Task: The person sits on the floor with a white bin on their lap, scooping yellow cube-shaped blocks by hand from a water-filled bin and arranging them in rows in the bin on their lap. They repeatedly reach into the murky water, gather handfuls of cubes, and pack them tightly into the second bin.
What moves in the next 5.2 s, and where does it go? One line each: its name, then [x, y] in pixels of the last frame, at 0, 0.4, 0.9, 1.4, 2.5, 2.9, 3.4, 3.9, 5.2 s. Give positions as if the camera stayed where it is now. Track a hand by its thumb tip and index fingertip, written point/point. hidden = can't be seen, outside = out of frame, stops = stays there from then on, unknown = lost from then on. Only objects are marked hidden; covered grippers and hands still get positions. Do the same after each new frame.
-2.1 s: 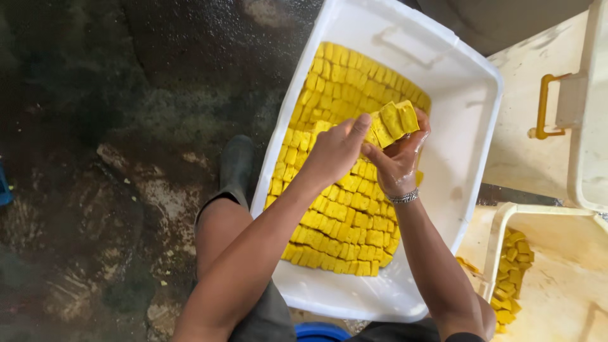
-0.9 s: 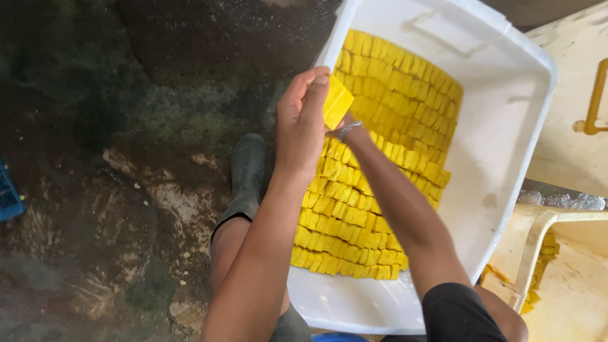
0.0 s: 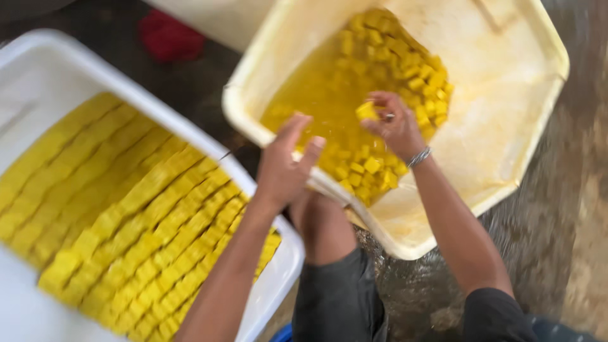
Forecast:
bunch of yellow cubes: hidden hidden hidden hidden [349, 109] [354, 95] [292, 119] [289, 120] [268, 93]
left hand: [318, 143]/[303, 121] [252, 77]/[223, 54] [242, 71]/[220, 61] [245, 69]/[222, 59] [250, 66]/[229, 56] [254, 63]/[233, 54] [256, 63]/[233, 52] [260, 61]/[238, 46] [220, 120]/[240, 104]
right hand: [366, 122]/[373, 100] [401, 140]/[411, 141] [372, 113]/[376, 99] [380, 125]/[383, 112] [351, 127]/[347, 109] [344, 106]/[360, 84] [284, 127]/[301, 105] [280, 125]/[297, 102] [270, 121]/[285, 66]

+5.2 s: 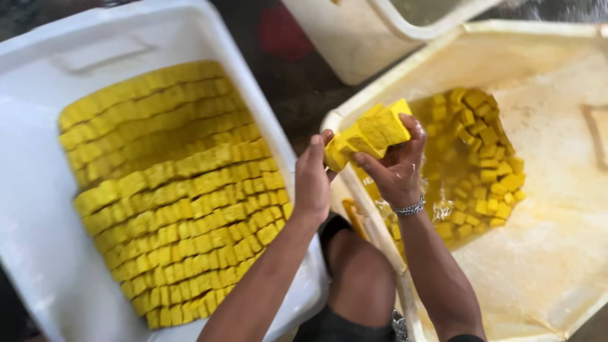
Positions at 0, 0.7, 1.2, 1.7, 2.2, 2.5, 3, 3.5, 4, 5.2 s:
bunch of yellow cubes: [369, 134] [189, 99] [230, 132] [235, 140] hidden hidden hidden hidden hidden hidden
bunch of yellow cubes: hidden hidden hidden hidden hidden hidden [457, 230] [466, 213] [451, 205] [442, 203]
left hand: [313, 138]/[333, 130] [183, 117]/[196, 112] [236, 113]/[241, 123] [246, 149]/[247, 137] [191, 119]/[192, 115] [362, 101]/[364, 73] [361, 78]/[364, 55] [342, 74]/[329, 74] [350, 75]/[349, 63] [363, 80]/[364, 58]
right hand: [358, 160]/[399, 119] [234, 128]/[222, 82] [274, 136]/[258, 123] [270, 146]/[268, 139] [542, 143]/[546, 137] [493, 219]/[490, 215] [450, 225]/[462, 233] [457, 218]/[473, 211] [446, 212]/[461, 204] [436, 206]/[453, 202]

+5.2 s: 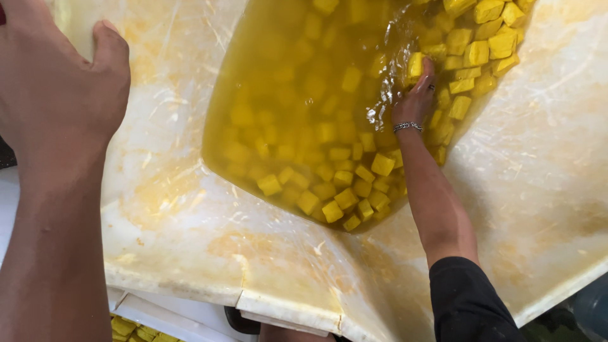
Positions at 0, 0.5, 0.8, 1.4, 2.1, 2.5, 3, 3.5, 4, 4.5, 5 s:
bunch of yellow cubes: [415, 66] [421, 53] [389, 23] [304, 78] [311, 62] [15, 314] outside outside [25, 257] [79, 252] [63, 264]
left hand: [95, 53]/[43, 19] [102, 47]/[68, 44] [101, 45]/[71, 57] [119, 32]/[93, 51] [122, 27]/[92, 31] outside/[47, 218] outside outside/[90, 320] [63, 268]/[72, 261] [96, 240]/[95, 233] [89, 254]/[75, 242]
right hand: [411, 76]/[430, 55] [400, 65]/[447, 33] [367, 39]/[412, 7] [309, 85]/[303, 55] [296, 86]/[340, 29] [131, 290]/[49, 269] outside outside [82, 236]/[13, 239] [86, 248]/[71, 246] [52, 253]/[31, 245]

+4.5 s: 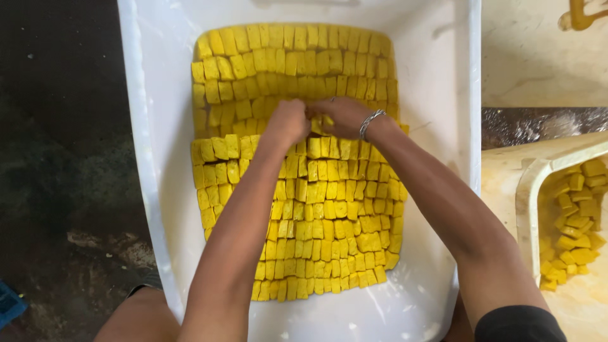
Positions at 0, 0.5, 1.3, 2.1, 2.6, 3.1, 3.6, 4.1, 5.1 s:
bunch of yellow cubes: hidden hidden hidden [495, 245] [521, 247] [490, 215] [495, 182] [472, 181] outside
left hand: [308, 123]/[305, 116] [306, 126]/[303, 108] [509, 140]/[514, 115] [504, 135]/[505, 113] [501, 135]/[503, 113] [518, 145]/[519, 123] [515, 145]/[517, 125] [519, 145]/[524, 127] [584, 188]/[571, 161]
right hand: [320, 125]/[306, 110] [348, 117]/[341, 98] [470, 270]/[474, 261] [487, 244]/[504, 245] [507, 240]/[530, 248] [478, 211]/[501, 210] [475, 185]/[503, 177] [467, 201]/[476, 173] [554, 211]/outside

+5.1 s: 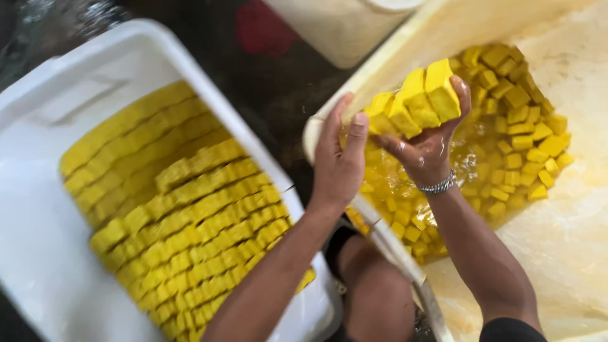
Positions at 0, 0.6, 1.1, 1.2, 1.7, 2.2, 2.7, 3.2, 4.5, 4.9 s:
bunch of yellow cubes: [410, 102] [205, 164] [126, 157] [132, 166] [151, 191] [151, 189] hidden hidden hidden hidden
bunch of yellow cubes: hidden hidden hidden hidden hidden hidden hidden hidden [373, 167] [362, 136]
left hand: [359, 119]/[352, 98] [172, 180]/[203, 159] [93, 169]/[114, 170] [88, 175]/[103, 171] [115, 167]/[143, 174] [132, 177]/[127, 184] [348, 131]/[339, 85] [326, 132]/[329, 84] stops
right hand: [381, 144]/[445, 93] [213, 193]/[211, 145] [147, 181]/[121, 138] [158, 183]/[127, 154] [165, 189]/[153, 178] [154, 173]/[149, 154] [478, 145]/[476, 139] [410, 194]/[423, 191] [365, 175]/[376, 153] [353, 141]/[362, 120]

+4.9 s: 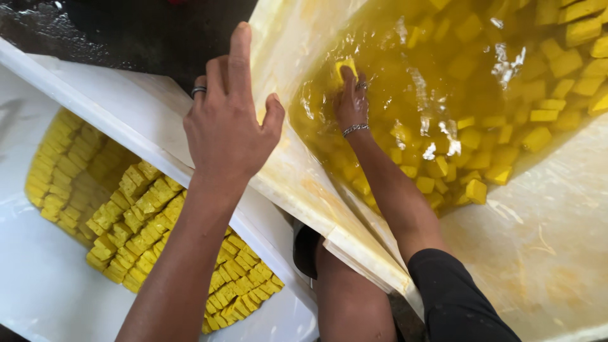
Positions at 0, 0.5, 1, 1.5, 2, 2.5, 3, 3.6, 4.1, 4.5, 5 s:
bunch of yellow cubes: [345, 73] [344, 64] [327, 121] [338, 117] [388, 67] [124, 187] [51, 210] [40, 202] hidden hidden hidden
yellow cube: hidden hidden hidden hidden hidden hidden hidden [2, 307] outside outside [125, 250]
left hand: [271, 100]/[240, 24] [272, 98]/[240, 25] [272, 97]/[245, 22] [273, 94]/[244, 16] [275, 77]/[240, 22] [101, 246]/[117, 184] outside/[6, 262] outside outside outside [124, 254]/[124, 243]
right hand: [336, 82]/[340, 51] [336, 86]/[349, 48] [329, 143]/[320, 108] [336, 140]/[341, 95] [364, 105]/[415, 36] [169, 206]/[118, 180] [76, 228]/[25, 194] [71, 219]/[11, 189] [141, 192]/[134, 188] [119, 216]/[115, 206] [122, 192]/[104, 171]

